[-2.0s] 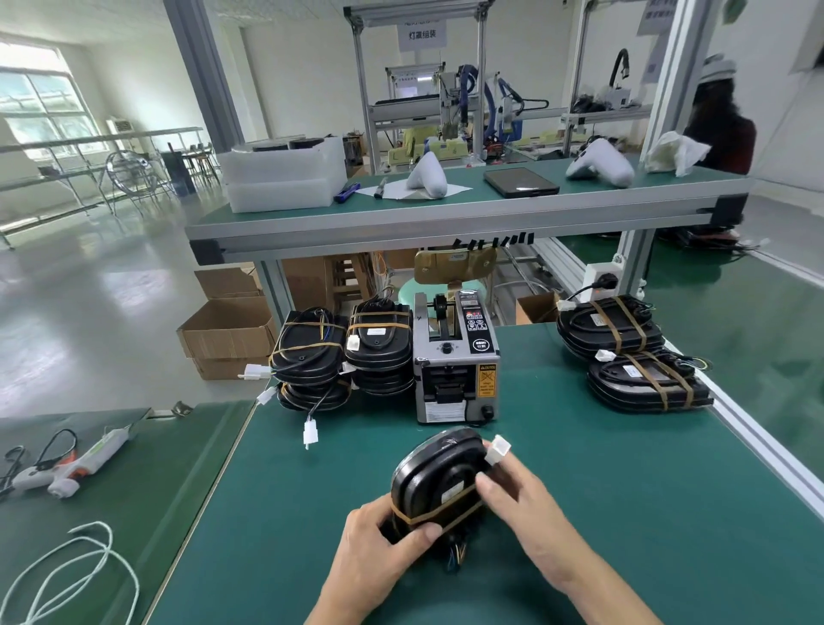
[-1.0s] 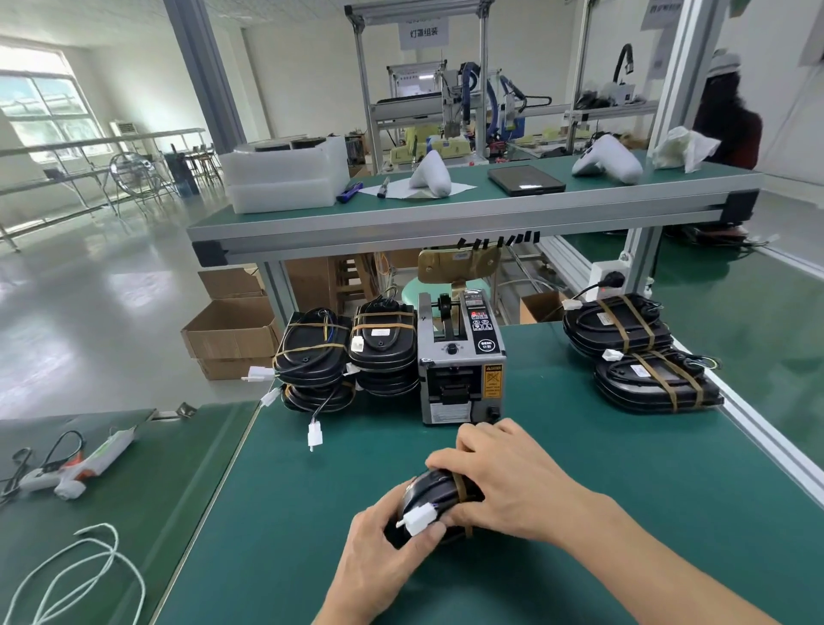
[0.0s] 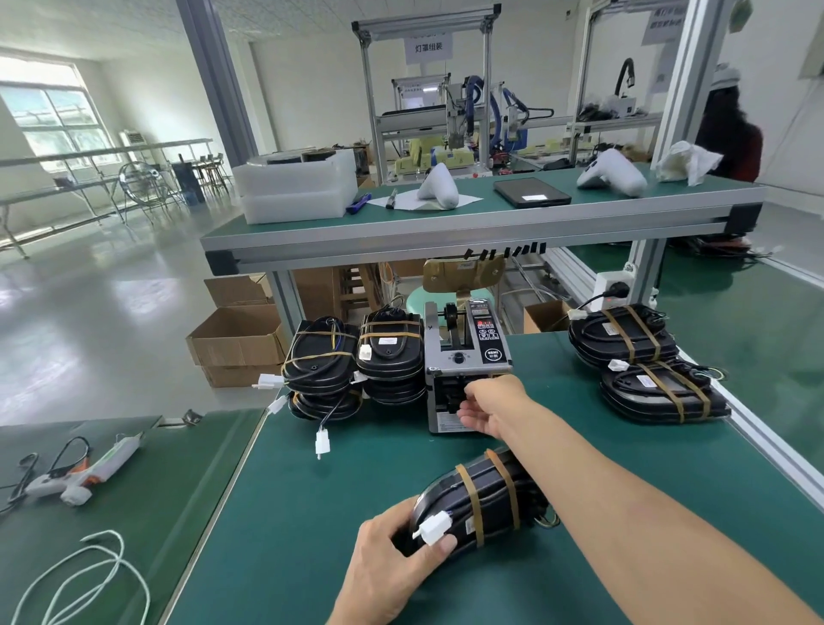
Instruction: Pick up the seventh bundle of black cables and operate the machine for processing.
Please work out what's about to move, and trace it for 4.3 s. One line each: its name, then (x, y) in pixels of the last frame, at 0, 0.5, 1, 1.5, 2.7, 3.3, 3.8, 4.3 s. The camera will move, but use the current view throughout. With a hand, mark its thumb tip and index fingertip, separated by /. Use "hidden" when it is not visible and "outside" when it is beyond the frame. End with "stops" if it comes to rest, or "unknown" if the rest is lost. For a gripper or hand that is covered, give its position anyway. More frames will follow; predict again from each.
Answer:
black cable bundle with tan bands: (474, 504) (475, 504) (459, 512) (456, 512) (458, 512) (476, 501) stops
right hand: (468, 398)/(468, 398) (464, 394)/(465, 400) (437, 474)/(460, 485) (439, 475)/(458, 485) (445, 467)/(463, 480) (510, 429)/(519, 447) (513, 404)/(514, 418) (475, 397)/(475, 400)

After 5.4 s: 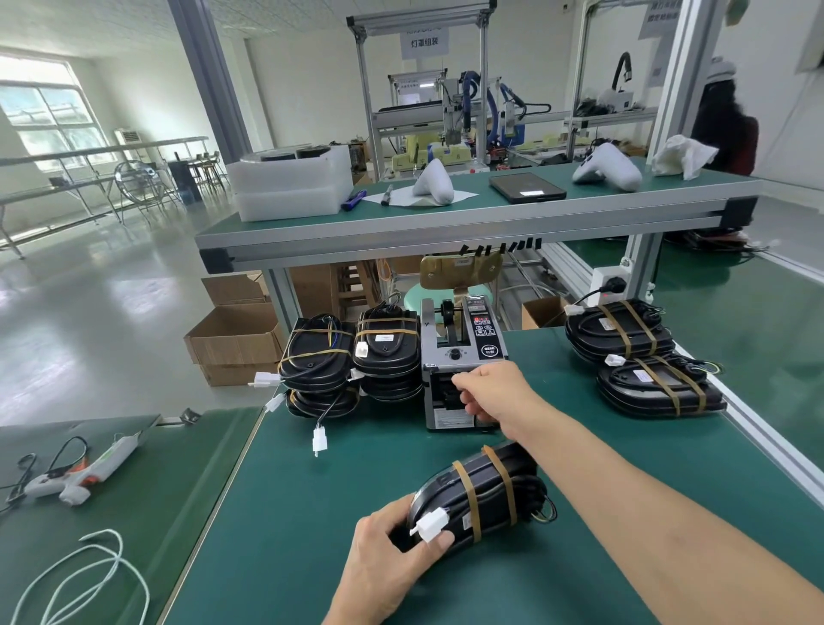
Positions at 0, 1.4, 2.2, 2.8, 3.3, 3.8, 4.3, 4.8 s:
black cable bundle with tan bands: (478, 497) (477, 492) (476, 493) (475, 493) (470, 492) (492, 475) (431, 489) (452, 492)
left hand: (451, 527)/(445, 494) (451, 527)/(443, 493) (446, 530)/(443, 500) (444, 525)/(443, 495) (438, 521)/(441, 493) (451, 534)/(429, 468) (448, 535)/(441, 499) (449, 525)/(439, 494)
right hand: (458, 382)/(461, 391) (509, 435)/(537, 455) (508, 432)/(527, 440) (543, 434)/(535, 446) (514, 449)/(498, 452) (480, 448)/(487, 427) (402, 488)/(411, 449) (489, 400)/(481, 405)

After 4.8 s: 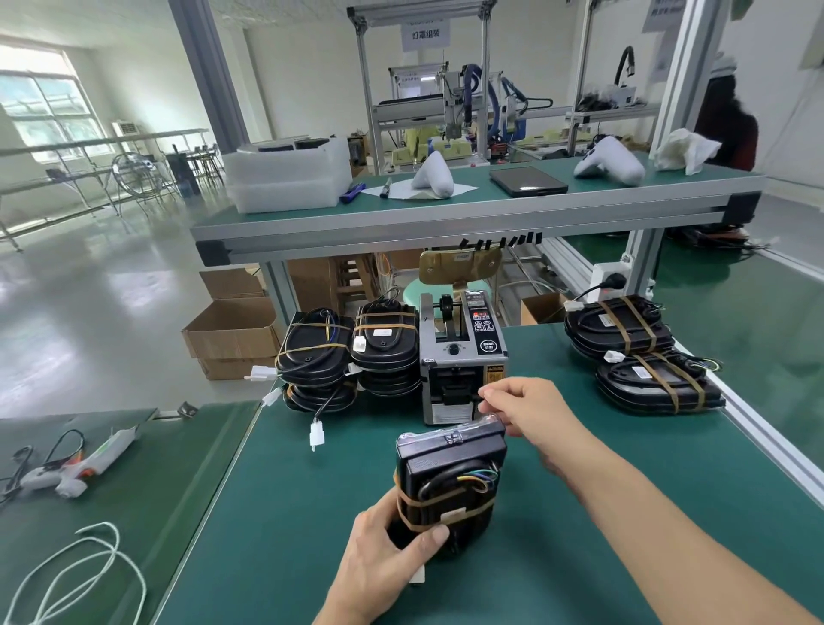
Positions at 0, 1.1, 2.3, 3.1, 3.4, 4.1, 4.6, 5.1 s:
right hand: (488, 395)/(479, 401) (457, 385)/(459, 389) (485, 398)/(486, 400) (449, 422)/(456, 433) (448, 424)/(453, 434) (451, 424)/(452, 428) (451, 425)/(453, 429) (451, 423)/(460, 423)

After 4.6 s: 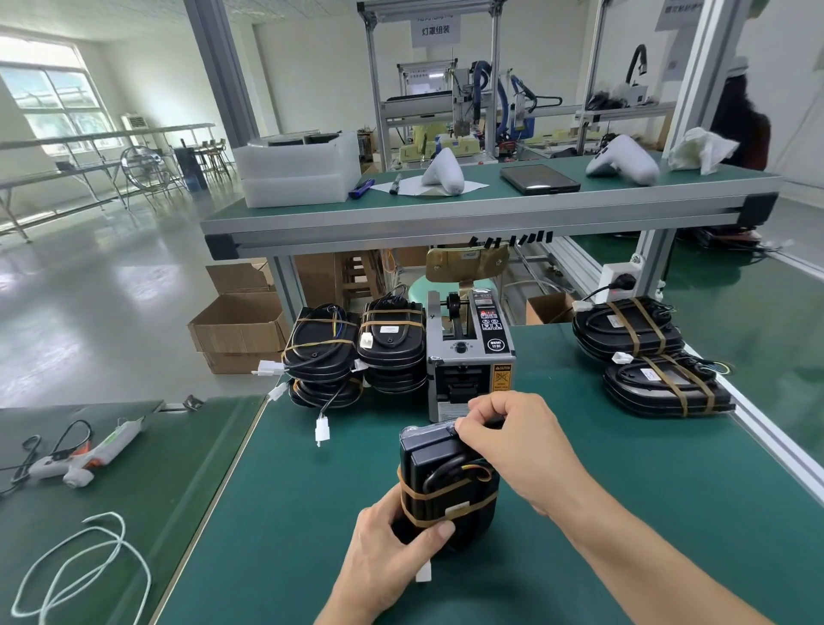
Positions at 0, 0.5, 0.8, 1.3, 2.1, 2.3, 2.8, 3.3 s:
black cable bundle with tan bands: (449, 488) (450, 487) (448, 487) (450, 483) (451, 483) (450, 492) (447, 493) (386, 473)
left hand: (451, 517)/(441, 488) (452, 515)/(442, 486) (452, 516)/(442, 487) (450, 517)/(443, 490) (445, 515)/(442, 495) (426, 497)/(422, 511) (420, 482)/(423, 505) (357, 462)/(346, 513)
right hand: (458, 424)/(460, 428) (458, 421)/(467, 422) (449, 412)/(467, 402) (467, 407)/(460, 406) (484, 408)/(468, 396) (503, 439)/(479, 425) (478, 496)/(488, 460) (408, 454)/(408, 433)

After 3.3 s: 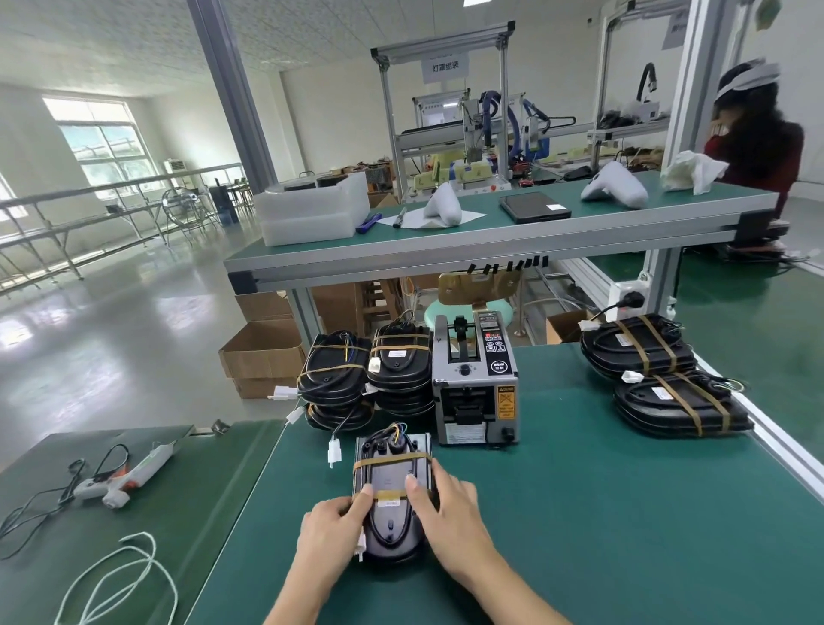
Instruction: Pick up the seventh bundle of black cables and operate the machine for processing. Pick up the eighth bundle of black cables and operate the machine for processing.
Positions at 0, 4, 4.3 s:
black cable bundle with tan bands: (636, 343) hidden (520, 542)

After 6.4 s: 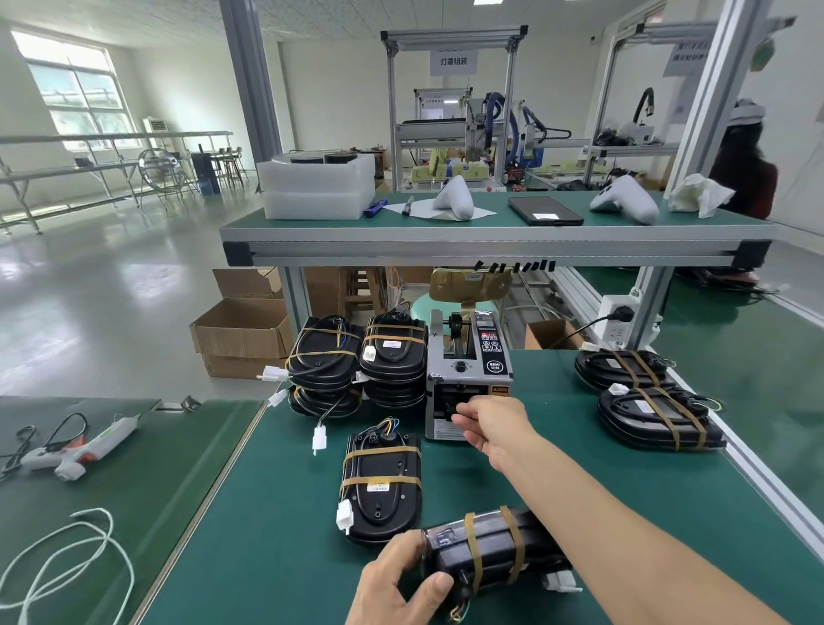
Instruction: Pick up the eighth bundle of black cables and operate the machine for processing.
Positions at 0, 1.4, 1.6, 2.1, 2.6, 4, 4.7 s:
left hand: (454, 563)/(440, 517) (453, 576)/(447, 530) (451, 577)/(444, 542) (451, 572)/(444, 546) (451, 567)/(442, 543) (446, 580)/(446, 544) (451, 580)/(448, 540)
right hand: (472, 412)/(468, 402) (463, 426)/(461, 435) (478, 512)/(478, 509) (451, 535)/(459, 562) (450, 535)/(458, 561) (455, 530)/(470, 534) (473, 411)/(470, 405)

